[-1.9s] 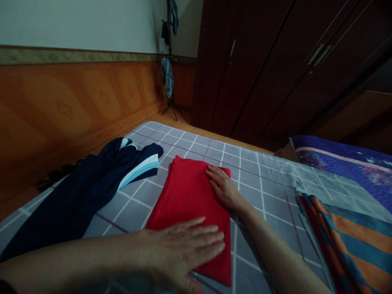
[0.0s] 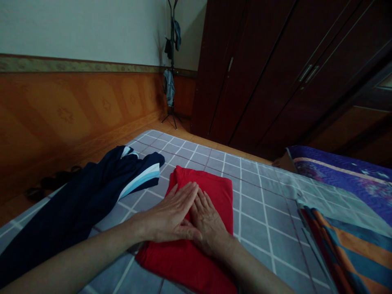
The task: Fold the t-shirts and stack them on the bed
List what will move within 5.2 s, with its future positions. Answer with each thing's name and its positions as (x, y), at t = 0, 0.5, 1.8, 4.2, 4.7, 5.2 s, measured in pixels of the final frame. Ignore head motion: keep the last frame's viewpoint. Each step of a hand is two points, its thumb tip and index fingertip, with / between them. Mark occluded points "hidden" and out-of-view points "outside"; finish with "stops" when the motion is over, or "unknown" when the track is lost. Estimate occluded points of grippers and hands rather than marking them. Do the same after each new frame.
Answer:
left hand: (203, 239)/(200, 189) (181, 190)/(176, 174) (191, 237)/(193, 200) (177, 251)/(183, 209) (170, 292)/(182, 205) (174, 210)/(169, 183)
right hand: (182, 223)/(185, 195) (180, 222)/(187, 194) (182, 222)/(186, 194) (186, 242)/(191, 210) (198, 223)/(203, 198) (227, 255)/(230, 246)

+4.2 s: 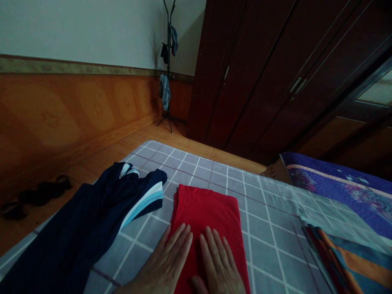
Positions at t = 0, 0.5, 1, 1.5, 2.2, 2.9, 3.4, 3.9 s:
red t-shirt: (203, 230) (203, 230) (203, 230) (210, 256) outside outside outside outside
left hand: (187, 287)/(192, 239) outside/(192, 237) (183, 241)/(175, 208) (189, 215)/(182, 205) (264, 257)/(248, 226) outside/(353, 259) outside/(346, 254) outside/(323, 255)
right hand: (197, 277)/(201, 241) (209, 254)/(211, 224) (243, 293)/(244, 280) outside outside outside outside outside

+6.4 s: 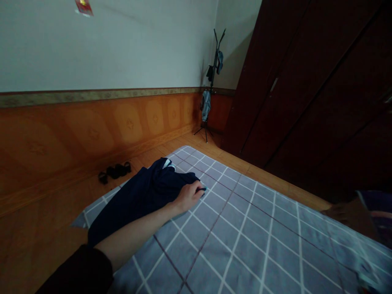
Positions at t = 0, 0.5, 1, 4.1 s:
navy t-shirt with light blue and white trim: (141, 198) (210, 222) (225, 230) outside
left hand: (201, 191)/(202, 192) (379, 287)/(365, 272) (337, 245)/(329, 248) (252, 230)/(266, 217)

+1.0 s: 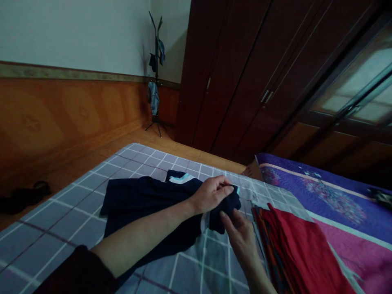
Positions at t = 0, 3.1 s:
navy t-shirt with light blue and white trim: (159, 208) (209, 254)
left hand: (234, 188)/(232, 191) (198, 200)/(207, 187)
right hand: (220, 215)/(220, 210) (312, 229)/(313, 229)

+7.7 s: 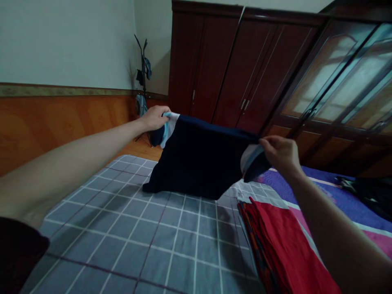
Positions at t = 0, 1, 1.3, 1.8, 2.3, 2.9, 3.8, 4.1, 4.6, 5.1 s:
navy t-shirt with light blue and white trim: (199, 159) (177, 226) (179, 228) (174, 220) (174, 221) (177, 221) (178, 222) (180, 219) stops
left hand: (169, 115)/(170, 117) (125, 219)/(132, 219) (162, 175)/(161, 173) (157, 172)/(156, 168) (160, 167)/(159, 164) (159, 172)/(162, 169) (161, 166)/(163, 160) (160, 166)/(162, 161) (161, 167)/(164, 161) (155, 177)/(156, 171)

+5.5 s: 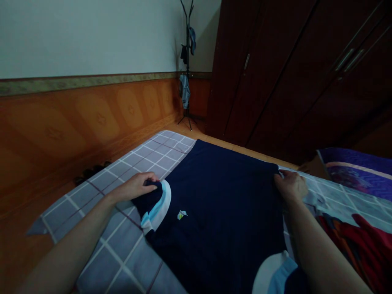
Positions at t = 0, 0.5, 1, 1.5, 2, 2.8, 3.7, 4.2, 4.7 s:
navy t-shirt with light blue and white trim: (220, 214) (220, 218) (211, 229) (208, 232) (206, 227) (205, 222) (202, 222) (210, 218) (212, 216)
left hand: (157, 189)/(156, 187) (162, 189)/(167, 181) outside outside outside (264, 270)/(261, 232) (261, 288)/(271, 253) (230, 287)/(235, 262) (149, 191)/(142, 191)
right hand: (277, 175)/(280, 171) (276, 174)/(279, 172) (270, 195)/(278, 186) outside outside outside outside (255, 270)/(265, 239) (164, 258)/(171, 219)

